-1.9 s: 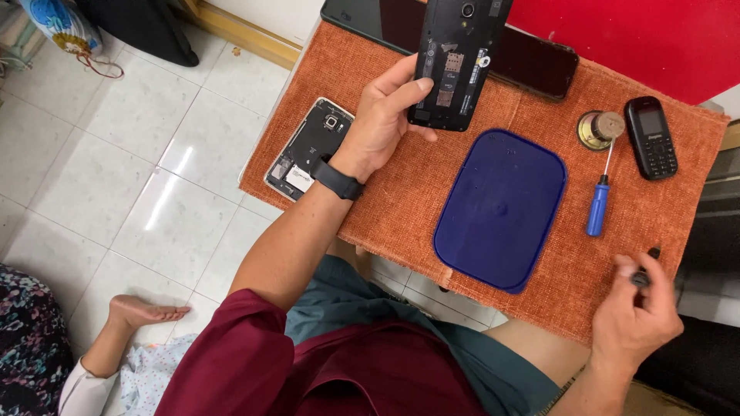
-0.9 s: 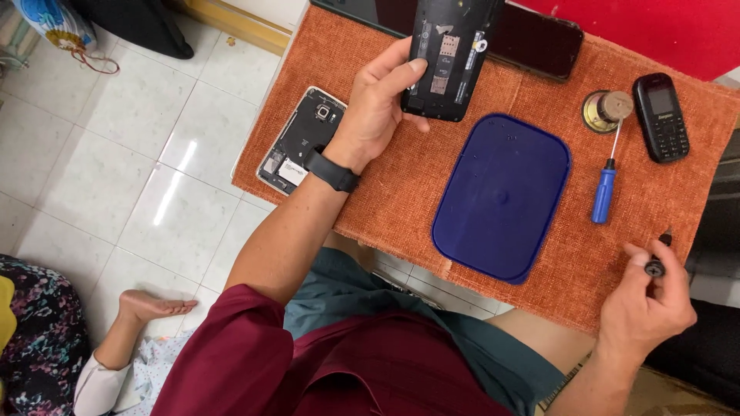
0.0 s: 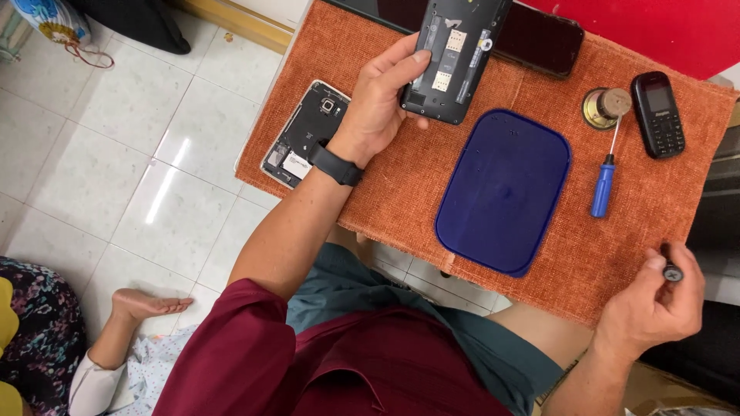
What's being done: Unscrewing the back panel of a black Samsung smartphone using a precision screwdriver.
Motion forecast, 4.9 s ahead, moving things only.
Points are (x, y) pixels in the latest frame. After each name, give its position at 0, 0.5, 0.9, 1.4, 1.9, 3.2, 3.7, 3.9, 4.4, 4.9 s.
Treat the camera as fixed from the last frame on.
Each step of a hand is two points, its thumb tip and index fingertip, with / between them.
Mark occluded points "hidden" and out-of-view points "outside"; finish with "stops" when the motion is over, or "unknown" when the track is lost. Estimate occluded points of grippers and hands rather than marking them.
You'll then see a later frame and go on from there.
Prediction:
black smartphone with back cover removed: (456, 44) (453, 44) (453, 44) (450, 40) (449, 38) (456, 42) (448, 91) (417, 148) (408, 158) (410, 159)
black precision screwdriver: (669, 263) (673, 262) (660, 267) (635, 248) (650, 249) (637, 247) (685, 280) (650, 256) (531, 172) (527, 160)
left hand: (428, 58)/(442, 37) (424, 57)/(438, 35) (421, 53)/(437, 37) (419, 52)/(437, 38) (419, 53)/(436, 40) (423, 54)/(440, 35) (419, 104)/(430, 83) (391, 152)/(383, 122) (380, 214)/(375, 200) (375, 218)/(378, 202)
right hand: (661, 261)/(675, 247) (658, 258)/(661, 247) (647, 256)/(648, 244) (628, 250)/(628, 235) (637, 251)/(643, 237) (624, 244)/(627, 236) (703, 290)/(699, 281) unknown

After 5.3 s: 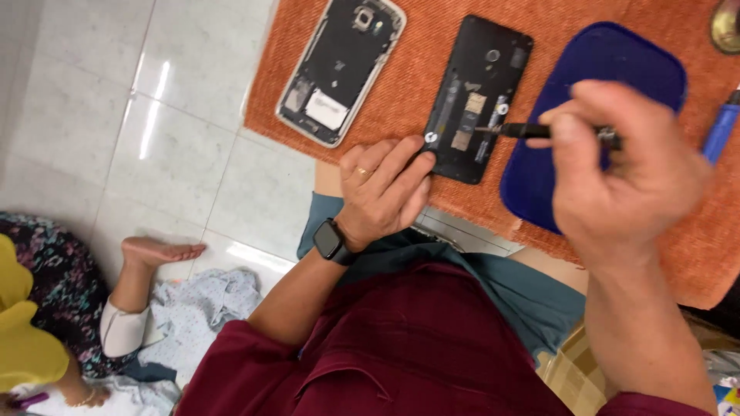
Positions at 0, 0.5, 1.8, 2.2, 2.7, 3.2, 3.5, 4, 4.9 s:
black smartphone with back cover removed: (476, 99) (474, 99) (469, 112) (466, 113) (467, 114) (470, 112) (470, 112) (470, 107) (474, 106)
black precision screwdriver: (546, 132) (483, 138) (437, 126) (439, 119) (446, 118) (452, 121) (459, 118) (498, 102) (611, 89)
right hand: (571, 105)/(582, 89) (493, 115)/(502, 102) (424, 115)/(384, 79) (438, 106)/(397, 84) (433, 111)/(403, 93) (445, 117)/(410, 89) (469, 123)/(419, 82) (494, 78)/(474, 50) (636, 79)/outside

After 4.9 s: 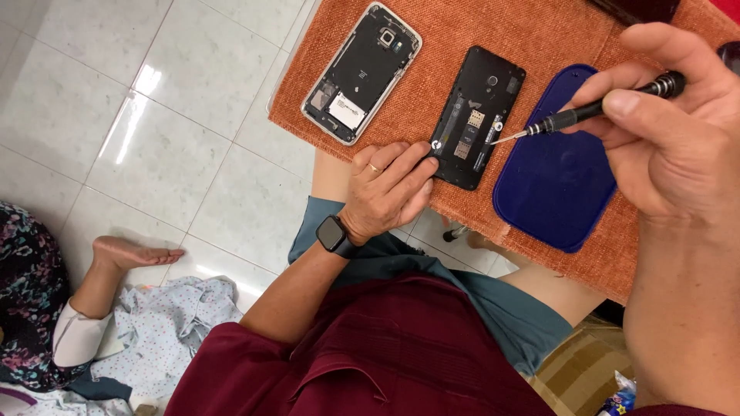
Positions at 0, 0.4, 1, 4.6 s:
black precision screwdriver: (590, 110) (567, 105) (563, 74) (551, 34)
left hand: (430, 181)/(433, 162) (431, 180)/(434, 161) (431, 181)/(435, 161) (295, 208)/(304, 148)
right hand: (610, 103)/(624, 37) (574, 93)/(605, 43) (573, 59)/(564, 57) (545, 13)/outside

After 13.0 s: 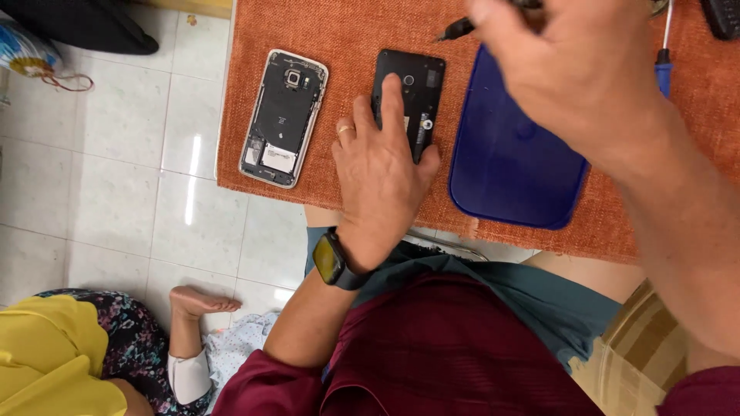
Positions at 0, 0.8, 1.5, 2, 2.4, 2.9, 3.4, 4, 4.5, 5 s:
black smartphone with back cover removed: (406, 113) (396, 38) (392, 38) (371, 22) (380, 26) (334, 88) (344, 95) (351, 97) (355, 101) (359, 106)
black precision screwdriver: hidden (441, 31) (438, 30) (437, 37) (443, 36) (497, 15) (459, 48) (453, 49) (445, 62) (450, 60)
left hand: (433, 149)/(387, 77) (373, 95)/(375, 53) (369, 92)/(385, 46) (356, 83)/(364, 58) (362, 92)/(370, 48) (336, 96)/(333, 99) (342, 105)/(347, 79) (349, 107)/(352, 78) (353, 109)/(356, 93) (358, 114)/(360, 109)

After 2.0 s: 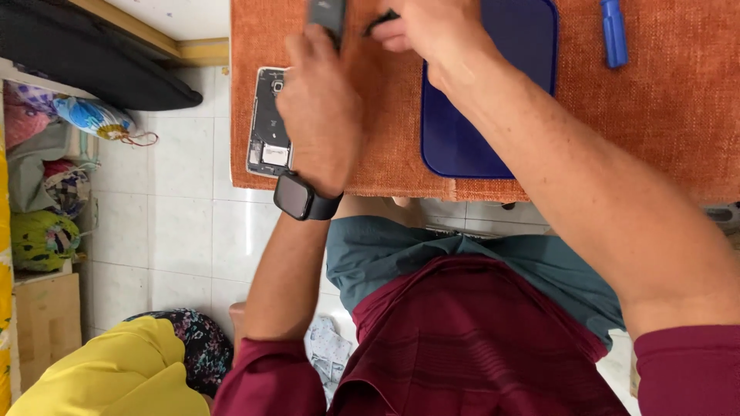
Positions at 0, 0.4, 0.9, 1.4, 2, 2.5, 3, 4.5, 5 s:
black smartphone with back cover removed: (327, 21) (335, 23) (298, 80) (307, 83) (314, 85) (317, 87) (318, 89) (339, 57) (342, 54)
black precision screwdriver: (385, 20) (391, 18) outside (365, 15) (359, 17) (352, 28) (350, 25) (381, 26) (376, 37)
left hand: (327, 76)/(328, 53) (332, 82)/(331, 43) (301, 86)/(300, 89) (305, 91)/(308, 70) (312, 92)/(313, 69) (316, 94)/(317, 81) (317, 95)/(319, 91) (359, 111)/(331, 46) (352, 101)/(329, 42)
right hand: outside outside outside (369, 2)/outside (363, 10)/outside (349, 19)/outside (349, 29)/outside (388, 5)/(391, 26) (380, 19)/(379, 29)

